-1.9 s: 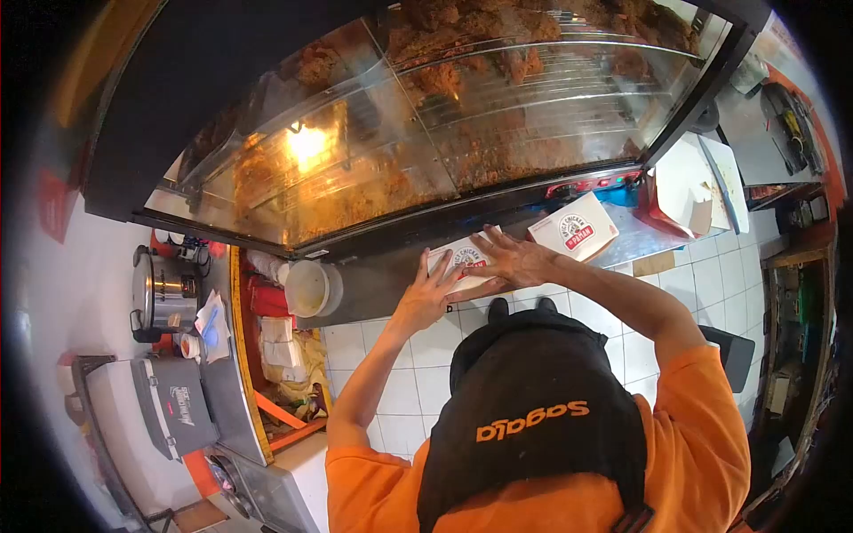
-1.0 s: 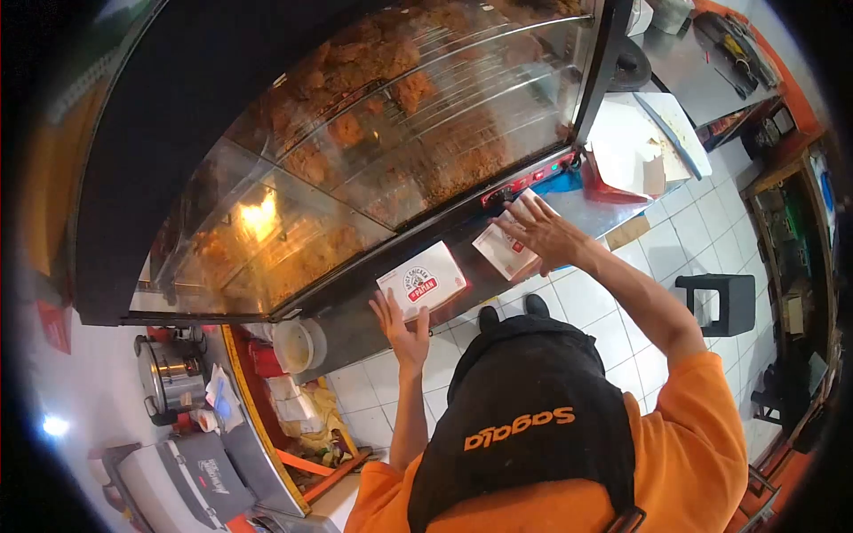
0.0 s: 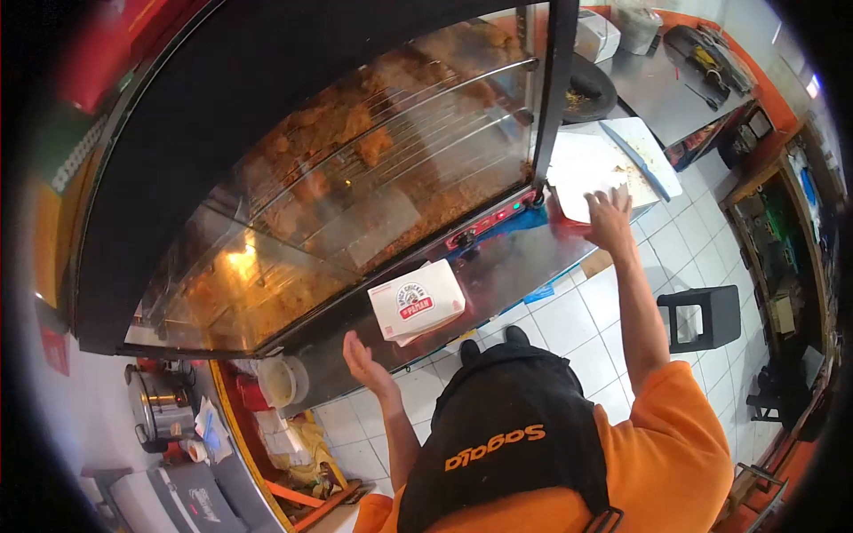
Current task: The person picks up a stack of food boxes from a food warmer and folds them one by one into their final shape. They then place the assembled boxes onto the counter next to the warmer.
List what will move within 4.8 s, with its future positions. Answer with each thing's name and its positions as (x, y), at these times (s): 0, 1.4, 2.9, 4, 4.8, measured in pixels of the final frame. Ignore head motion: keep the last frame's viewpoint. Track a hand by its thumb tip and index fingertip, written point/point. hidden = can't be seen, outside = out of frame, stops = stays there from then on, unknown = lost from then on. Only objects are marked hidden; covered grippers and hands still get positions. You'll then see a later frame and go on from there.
red Si Paman food box with white folding lid: (586, 184) (608, 349) (582, 255) (589, 283) (581, 320)
left hand: (356, 338)/(350, 327) (563, 382)/(563, 382) (530, 227)/(551, 211) (566, 352)/(577, 349) (489, 273)/(497, 238)
right hand: (586, 218)/(587, 194) (611, 406)/(609, 390) (587, 343)/(604, 327) (715, 293)/(698, 242) (655, 289)/(638, 284)

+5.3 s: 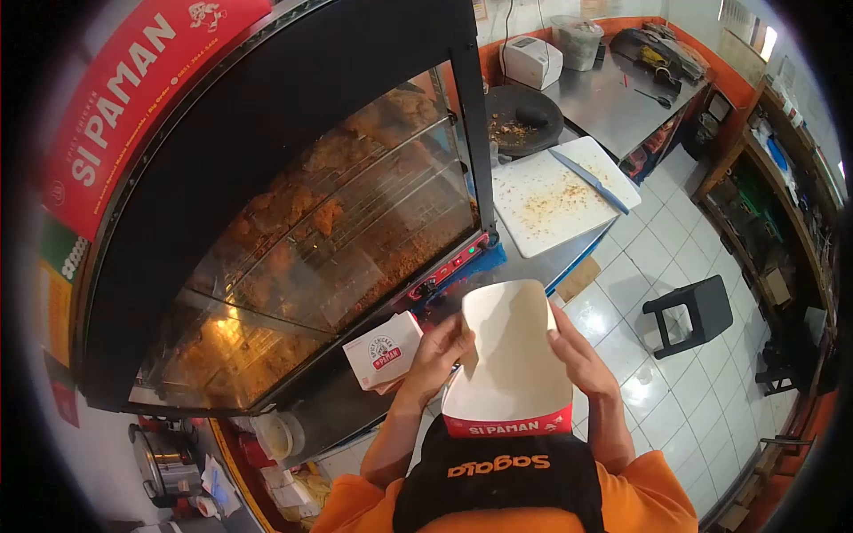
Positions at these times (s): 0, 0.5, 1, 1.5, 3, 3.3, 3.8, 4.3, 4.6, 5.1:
red Si Paman food box with white folding lid: (509, 366) (508, 383) (504, 392) (496, 420) (505, 436) (537, 396) (537, 386) (537, 391) (541, 371) (529, 382)
left hand: (471, 329)/(478, 315) (457, 306)/(460, 327) (429, 327)/(440, 314) (390, 403)/(416, 364) (430, 384)/(433, 357) (491, 433)/(486, 383) (524, 427)/(513, 427) (542, 420)/(543, 413) (531, 415)/(539, 410) (544, 404)/(536, 408)
right hand: (552, 325)/(541, 297) (552, 300)/(545, 332) (552, 327)/(537, 317) (581, 398)/(559, 376) (583, 435)/(555, 388) (558, 410)/(554, 370) (547, 381)/(556, 335) (556, 405)/(542, 368) (581, 390)/(577, 321) (555, 394)/(544, 344)

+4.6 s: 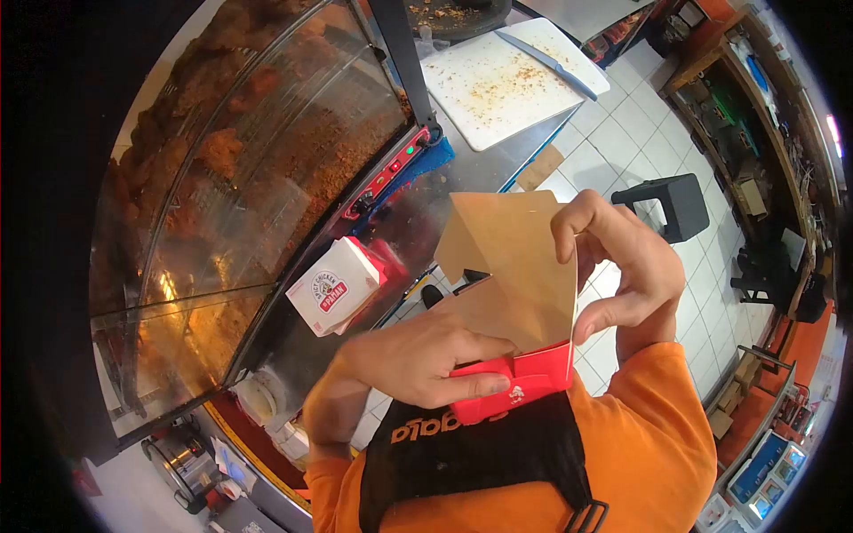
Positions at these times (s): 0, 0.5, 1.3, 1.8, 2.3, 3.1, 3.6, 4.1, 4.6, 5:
red Si Paman food box with white folding lid: (513, 320) (499, 332) (479, 354) (460, 356) (426, 345) (450, 305) (463, 264) (353, 228) (281, 254) (268, 278)
left hand: (506, 378)/(516, 362) (521, 356)/(512, 355) (480, 357)/(495, 361) (436, 423)/(455, 395) (425, 388)/(423, 338) (422, 389)/(389, 316) (434, 328)/(449, 295) (273, 271)/(293, 223) (326, 301)/(309, 244) (350, 327)/(327, 280)
right hand: (571, 353)/(560, 252) (536, 353)/(515, 289) (515, 361)/(463, 320) (491, 360)/(438, 307) (488, 397)/(437, 303) (477, 216)/(447, 231) (478, 151)/(470, 150) (384, 315)/(396, 266) (371, 328)/(336, 277) (381, 316)/(366, 309)

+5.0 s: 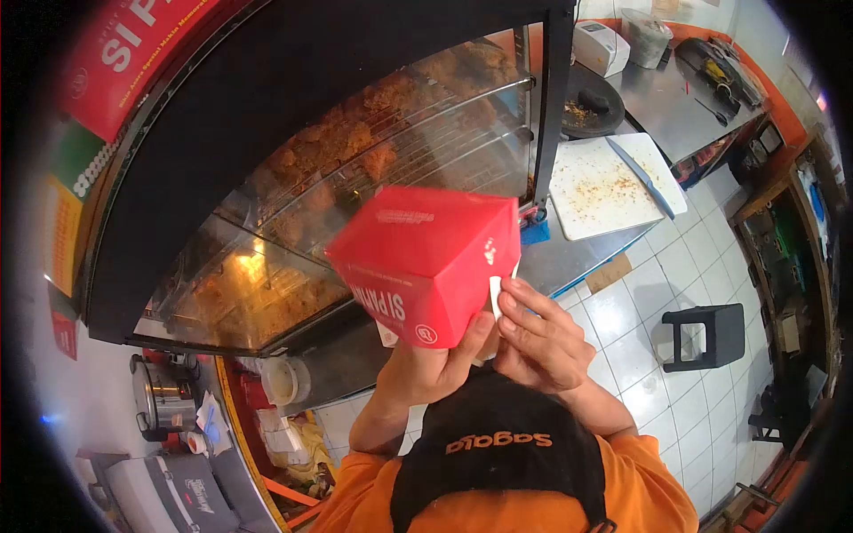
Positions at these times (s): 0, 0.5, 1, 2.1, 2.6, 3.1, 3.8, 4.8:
red Si Paman food box with white folding lid: (429, 264) (433, 297) (470, 349) (485, 371) (489, 378) (445, 325) (504, 377) (478, 392)
left hand: (484, 322)/(482, 282) (482, 348)/(480, 301) (448, 361)/(468, 332) (453, 390)/(477, 361) (454, 396)/(478, 379) (449, 398)/(450, 394) (486, 441)/(452, 334) (488, 439)/(459, 344)
right hand: (497, 327)/(500, 313) (482, 346)/(492, 323) (490, 406)/(485, 370) (486, 411)/(506, 377) (487, 420)/(500, 391) (540, 372)/(563, 289) (539, 375)/(530, 339) (517, 372)/(488, 354)

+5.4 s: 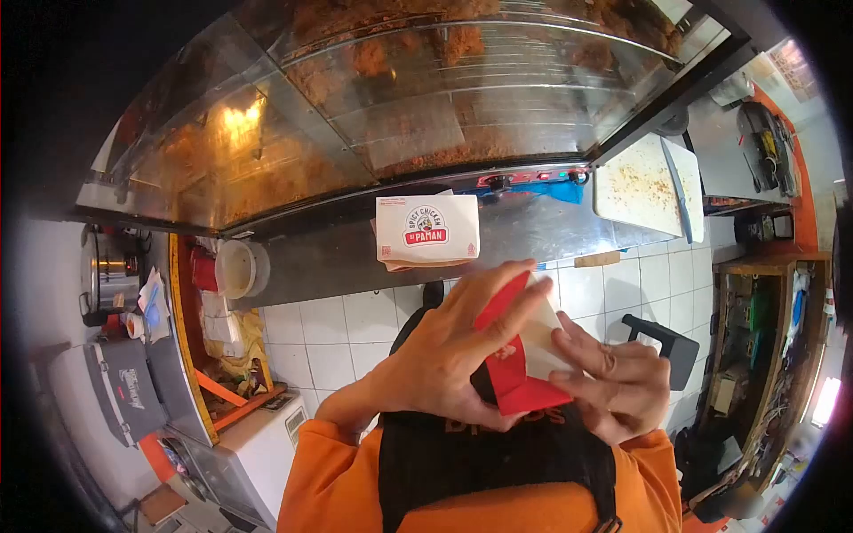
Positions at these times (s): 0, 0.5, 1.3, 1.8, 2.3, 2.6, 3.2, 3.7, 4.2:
red Si Paman food box with white folding lid: (526, 349) (530, 340) (534, 350) (529, 355) (521, 349) (521, 347) (527, 343) (512, 362) (502, 367)
left hand: (516, 405)/(550, 282) (494, 376)/(522, 275) (499, 384)/(518, 288) (483, 362)/(502, 279) (466, 341)/(483, 267) (467, 348)/(482, 266) (478, 346)/(491, 264) (448, 339)/(475, 327) (440, 368)/(459, 365)
right hand: (571, 409)/(559, 369) (557, 371)/(543, 287) (547, 355)/(542, 310) (569, 366)/(555, 336) (582, 394)/(562, 347) (587, 372)/(564, 337) (572, 388)/(550, 347) (555, 378)/(533, 351) (543, 380)/(522, 362)

